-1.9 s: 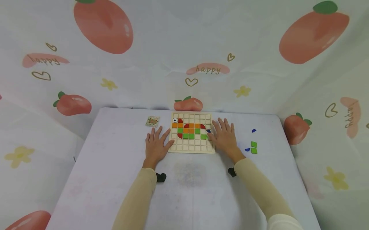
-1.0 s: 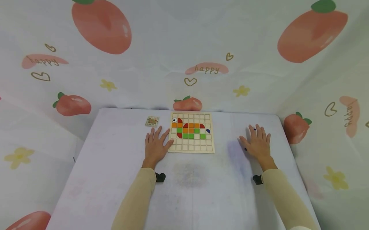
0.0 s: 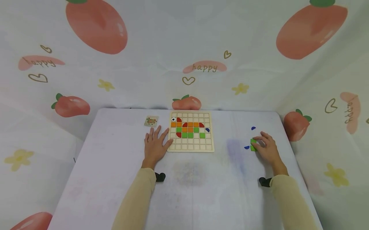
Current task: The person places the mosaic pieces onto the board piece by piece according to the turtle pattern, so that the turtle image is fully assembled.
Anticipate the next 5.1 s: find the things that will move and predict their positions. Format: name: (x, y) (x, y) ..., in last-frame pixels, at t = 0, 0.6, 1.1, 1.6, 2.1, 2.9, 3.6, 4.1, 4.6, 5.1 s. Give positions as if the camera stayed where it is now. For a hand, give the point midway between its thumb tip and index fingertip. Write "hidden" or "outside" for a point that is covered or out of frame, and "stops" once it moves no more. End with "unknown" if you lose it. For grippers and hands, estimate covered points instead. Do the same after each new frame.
green square tile: (253, 142) (253, 143) (249, 132) (231, 131) (212, 128) (202, 129) stops
right hand: (254, 142) (255, 142) (247, 133) (230, 131) (211, 128) (200, 129) (203, 127) (219, 125) (238, 127) (252, 127)

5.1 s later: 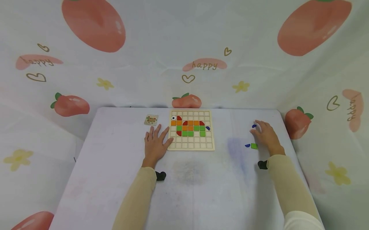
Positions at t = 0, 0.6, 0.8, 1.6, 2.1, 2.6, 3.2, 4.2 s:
blue semicircle tile: (254, 126) (254, 127) (253, 128) (233, 125) (212, 130) (199, 138) (197, 140) (197, 140)
right hand: (253, 125) (255, 128) (255, 129) (234, 127) (212, 133) (198, 140) stops

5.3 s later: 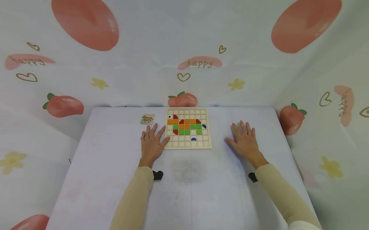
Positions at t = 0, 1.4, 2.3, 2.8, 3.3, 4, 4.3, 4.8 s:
green square tile: hidden (250, 141) (216, 131) (198, 129) (193, 131) stops
right hand: (229, 132) (252, 143) (215, 132) (198, 131) (191, 132) (192, 132) (198, 129) (212, 130)

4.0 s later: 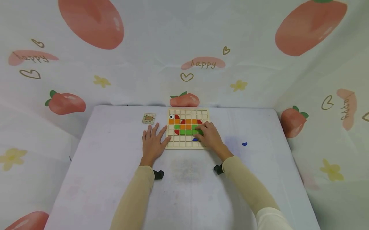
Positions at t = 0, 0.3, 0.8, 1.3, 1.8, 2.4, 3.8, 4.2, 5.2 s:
blue semicircle tile: (244, 144) (244, 144) (244, 144) (244, 144) (244, 144) (246, 144) (220, 130) (215, 130) (197, 133)
right hand: (194, 132) (199, 129) (213, 131) (231, 134) (242, 142) (245, 146) (218, 129) (212, 131) (190, 135)

